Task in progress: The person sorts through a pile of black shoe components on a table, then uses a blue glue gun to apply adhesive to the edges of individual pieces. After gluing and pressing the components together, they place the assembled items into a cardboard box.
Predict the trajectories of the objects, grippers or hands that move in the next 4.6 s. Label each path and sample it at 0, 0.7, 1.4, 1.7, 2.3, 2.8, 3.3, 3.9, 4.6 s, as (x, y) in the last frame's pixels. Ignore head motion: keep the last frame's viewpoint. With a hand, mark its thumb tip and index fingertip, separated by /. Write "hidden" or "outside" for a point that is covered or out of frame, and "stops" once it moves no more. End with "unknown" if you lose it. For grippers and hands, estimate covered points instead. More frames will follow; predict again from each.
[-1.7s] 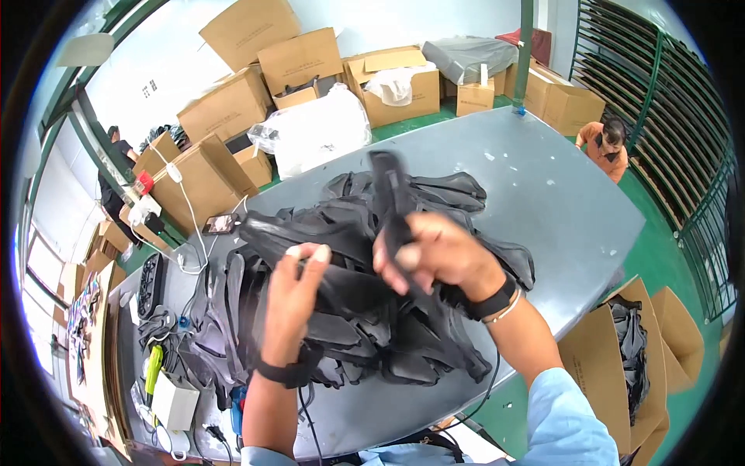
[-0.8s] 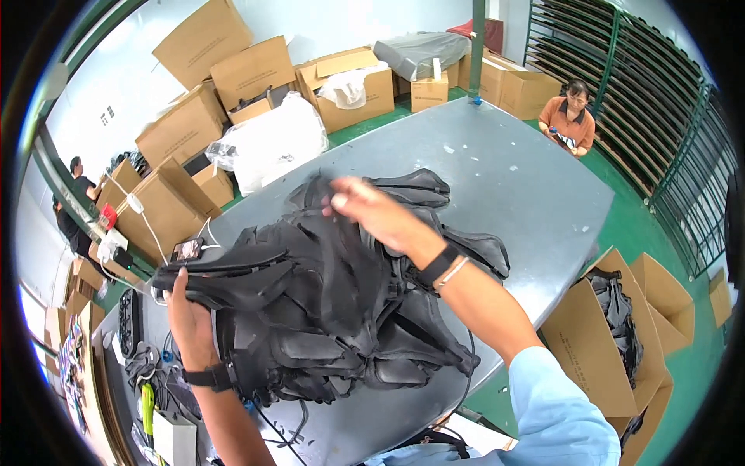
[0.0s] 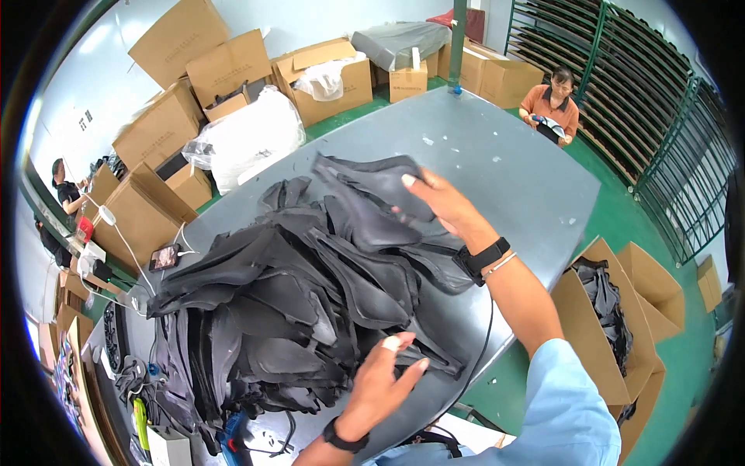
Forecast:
blue glue gun: (234, 436) (234, 436) (237, 427) (247, 430) outside outside outside outside outside
black forked shoe piece: (378, 190) (516, 232) outside outside outside outside hidden outside outside
left hand: (426, 364)/(410, 337) (434, 406)/(416, 383) outside outside outside outside unknown
right hand: (412, 178)/(405, 176) (548, 242)/(553, 227) (238, 452)/(233, 438) (253, 460)/(250, 447) outside outside outside outside outside

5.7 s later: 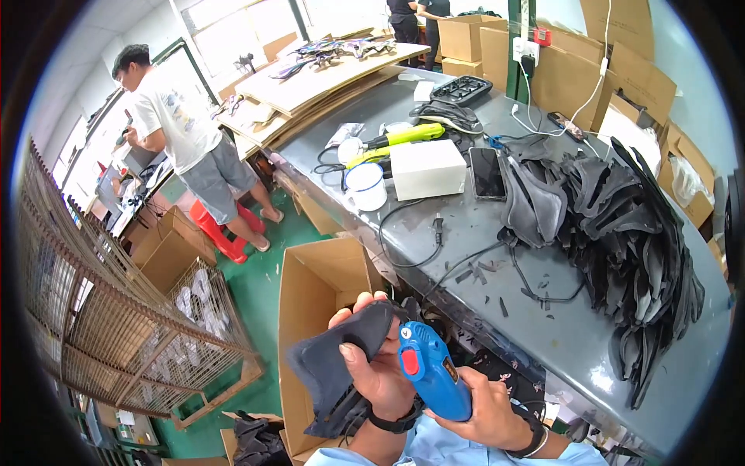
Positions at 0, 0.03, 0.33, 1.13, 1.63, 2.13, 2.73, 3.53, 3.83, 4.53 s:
blue glue gun: (433, 370) (433, 371) (435, 371) (537, 300) (533, 306) (543, 304) (486, 307) (435, 361) stops
black forked shoe piece: (338, 361) (338, 362) (331, 357) (454, 325) (451, 329) (461, 326) (378, 320) (314, 331) (321, 343) (306, 311)
left hand: (340, 354)/(342, 307) (340, 356)/(342, 309) (349, 350)/(357, 311) outside outside (515, 388)/(523, 395) (379, 312)/(398, 294) (326, 318)/(318, 292) (351, 325)/(337, 303) (391, 325)/(387, 307)
right hand: (425, 417)/(458, 368) (425, 418)/(458, 368) (431, 415)/(460, 368) (507, 346)/(525, 315) (499, 351)/(524, 315) (507, 347)/(531, 312) (461, 368)/(487, 317) (448, 400)/(458, 357) stops

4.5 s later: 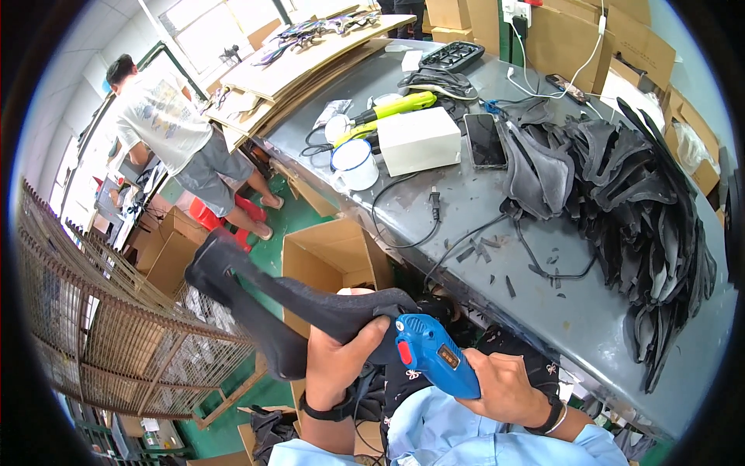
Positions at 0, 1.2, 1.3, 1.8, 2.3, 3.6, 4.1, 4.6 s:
blue glue gun: (436, 355) (454, 327) (433, 351) (448, 357) (446, 363) (442, 371) (441, 361) (434, 311)
black forked shoe piece: (291, 309) (369, 326) (366, 313) (338, 359) (339, 371) (319, 341) (352, 333) (350, 268)
left hand: (384, 318)/(378, 298) (432, 363)/(441, 323) (374, 341)/(399, 288) (360, 315)/(345, 296) (389, 330)/(380, 310) (381, 361)/(391, 316) (334, 320)/(314, 290) (353, 262)/(338, 240)
right hand: (457, 395)/(464, 351) (450, 386)/(471, 330) (444, 400)/(458, 345) (457, 398)/(471, 352) (460, 405)/(469, 358) (460, 406)/(465, 369) (458, 401)/(464, 357) (443, 359)/(455, 310)

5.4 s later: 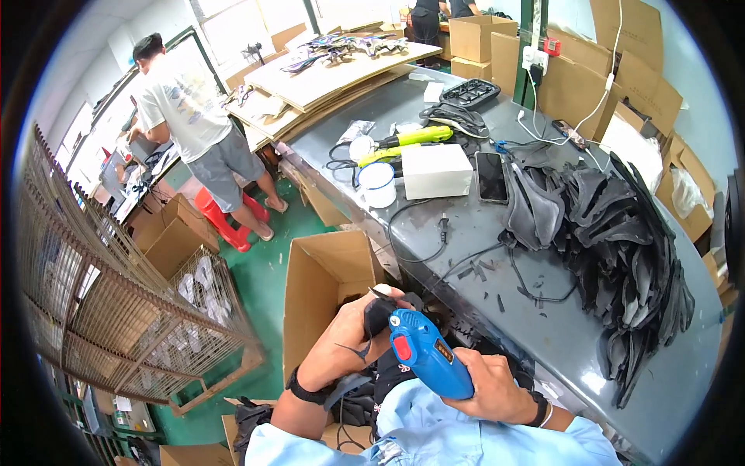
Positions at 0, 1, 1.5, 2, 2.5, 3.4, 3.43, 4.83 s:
blue glue gun: (430, 355) (467, 354) (444, 351) (438, 360) (478, 326) (508, 326) (512, 325) (447, 350)
black forked shoe piece: (375, 320) (359, 339) (343, 323) (330, 310) (319, 307) hidden hidden hidden
black forked shoe piece: (532, 210) (532, 210) (532, 210) (532, 210) (532, 210) (525, 211) (527, 211) (415, 293)
left hand: (389, 325)/(400, 297) (365, 362)/(370, 333) (356, 340)/(357, 317) (372, 335)/(374, 318) (316, 306)/(319, 303) (506, 207)/(495, 202) (506, 209)/(498, 206) (397, 317)/(383, 293)
right hand: (442, 397)/(451, 351) (456, 394)/(489, 353) (440, 391)/(465, 352) (448, 392)/(457, 361) (463, 367)/(486, 331) (486, 362)/(516, 328) (488, 362)/(518, 328) (442, 385)/(469, 352)

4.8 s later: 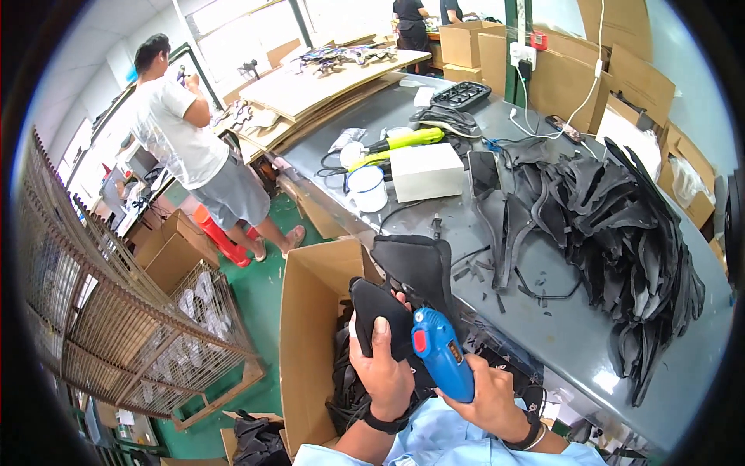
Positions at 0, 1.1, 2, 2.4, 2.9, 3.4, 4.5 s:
blue glue gun: (442, 355) (524, 267) (436, 357) (447, 356) (440, 360) (442, 363) (438, 372)
black forked shoe piece: (398, 291) (451, 334) (338, 336) (321, 323) (318, 334) (325, 338) (344, 309)
left hand: (382, 319)/(368, 294) (464, 399)/(470, 392) (334, 339)/(350, 292) (335, 310)/(363, 286) (376, 318)/(374, 290) (374, 323)/(360, 297) (422, 336)/(437, 315)
right hand: (439, 393)/(466, 357) (489, 315)/(511, 285) (426, 406)/(457, 357) (447, 396)/(468, 356) (450, 395)/(466, 360) (442, 404)/(464, 361) (440, 419)/(455, 371)

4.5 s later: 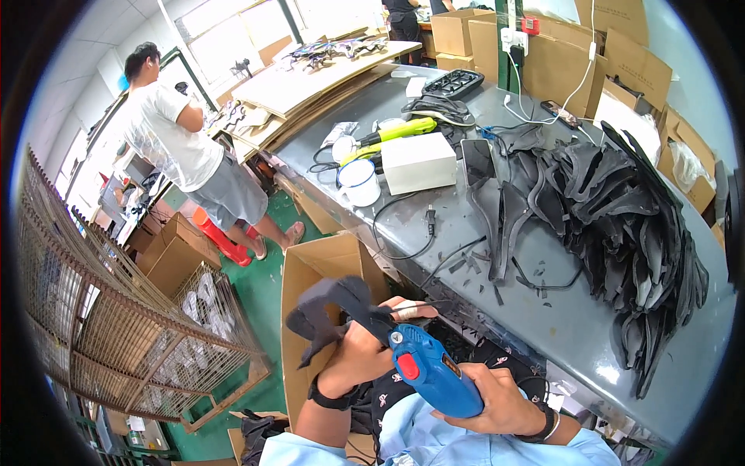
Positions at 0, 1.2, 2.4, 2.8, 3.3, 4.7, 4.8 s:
blue glue gun: (434, 370) (430, 362) (429, 379) (428, 378) (432, 363) (444, 335) (449, 313)
black forked shoe piece: (335, 309) (334, 363) (293, 346) (308, 346) (344, 334) (394, 387) (426, 377)
left hand: (417, 333)/(431, 312) (348, 326)/(345, 302) (387, 353)/(399, 335) (379, 345)/(385, 311) (339, 321)/(324, 291) (416, 390)/(434, 354) (437, 394)/(450, 354)
right hand: (437, 417)/(452, 369) (434, 410)/(455, 361) (452, 411)/(452, 375) (447, 405)/(453, 368) (437, 406)/(453, 363) (437, 391)/(455, 340) (440, 374)/(459, 324)

